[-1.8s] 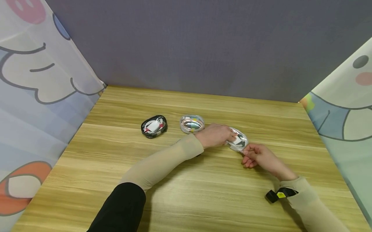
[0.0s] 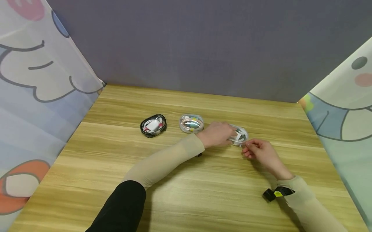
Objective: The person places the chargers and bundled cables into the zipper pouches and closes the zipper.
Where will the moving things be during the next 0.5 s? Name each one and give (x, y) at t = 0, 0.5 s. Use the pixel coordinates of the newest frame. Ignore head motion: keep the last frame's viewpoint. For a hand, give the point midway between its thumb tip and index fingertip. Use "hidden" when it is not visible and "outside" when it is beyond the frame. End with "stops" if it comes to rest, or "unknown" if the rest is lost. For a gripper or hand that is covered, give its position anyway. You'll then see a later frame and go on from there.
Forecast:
left hand: (235, 143) (222, 134)

